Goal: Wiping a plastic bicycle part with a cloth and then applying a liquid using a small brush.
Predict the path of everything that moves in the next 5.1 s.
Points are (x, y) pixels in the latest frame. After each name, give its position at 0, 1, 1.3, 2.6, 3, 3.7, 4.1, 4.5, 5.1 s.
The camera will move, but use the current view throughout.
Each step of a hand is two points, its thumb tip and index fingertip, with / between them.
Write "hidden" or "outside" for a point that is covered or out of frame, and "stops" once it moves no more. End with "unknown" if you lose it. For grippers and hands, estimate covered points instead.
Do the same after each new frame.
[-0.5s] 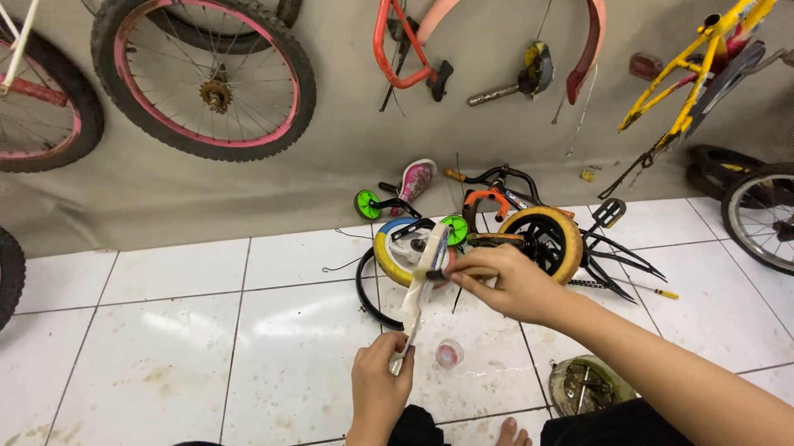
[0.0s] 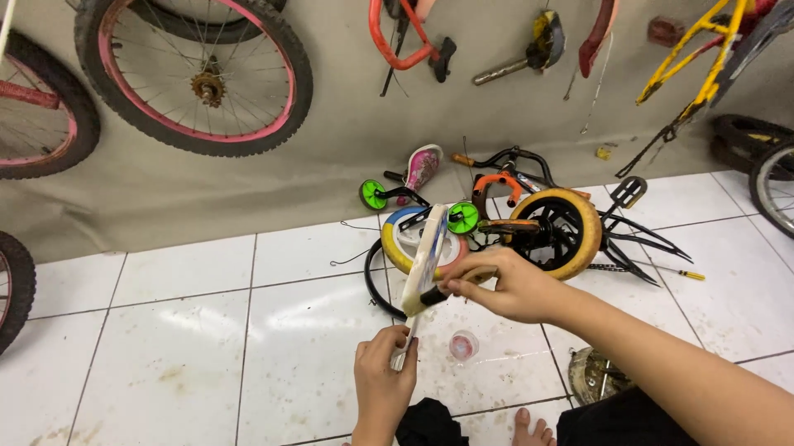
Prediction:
white and blue plastic chain guard: (422, 279) (417, 279) (419, 285) (420, 291) (409, 288) stops
small wooden-handled brush: (449, 287) (448, 279) (446, 279) (449, 239) (425, 289) (422, 306) (424, 302) (430, 284) (424, 299)
left hand: (415, 345)/(408, 349) (400, 338)/(386, 343) (402, 342)/(388, 345) (422, 355)/(412, 333) (405, 350)/(393, 330) stops
right hand: (455, 288)/(443, 285) (455, 280)/(445, 273) (455, 281)/(443, 279) (455, 256)/(442, 231) (424, 295)/(423, 293) (419, 309)/(416, 306) (423, 307)/(426, 305) (430, 291)/(431, 286) (431, 304)/(424, 301)

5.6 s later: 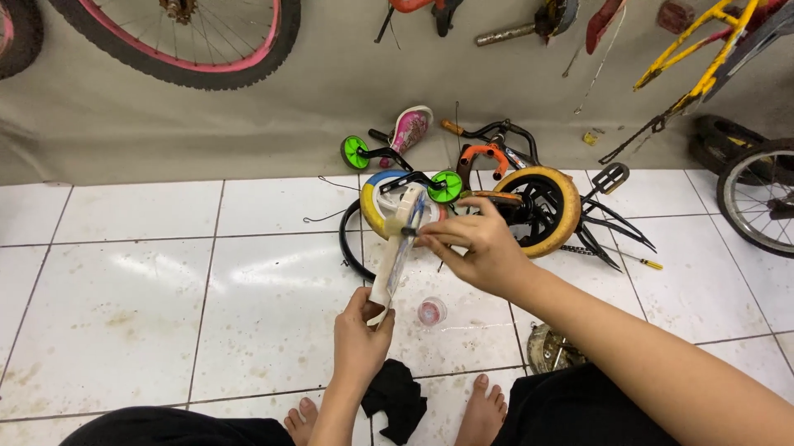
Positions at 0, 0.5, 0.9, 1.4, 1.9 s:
small wooden-handled brush: (424, 234) (409, 277) (414, 256) (420, 261) (419, 263)
right hand: (427, 243)/(425, 236) (416, 283)/(411, 282) (424, 262)/(416, 259) stops

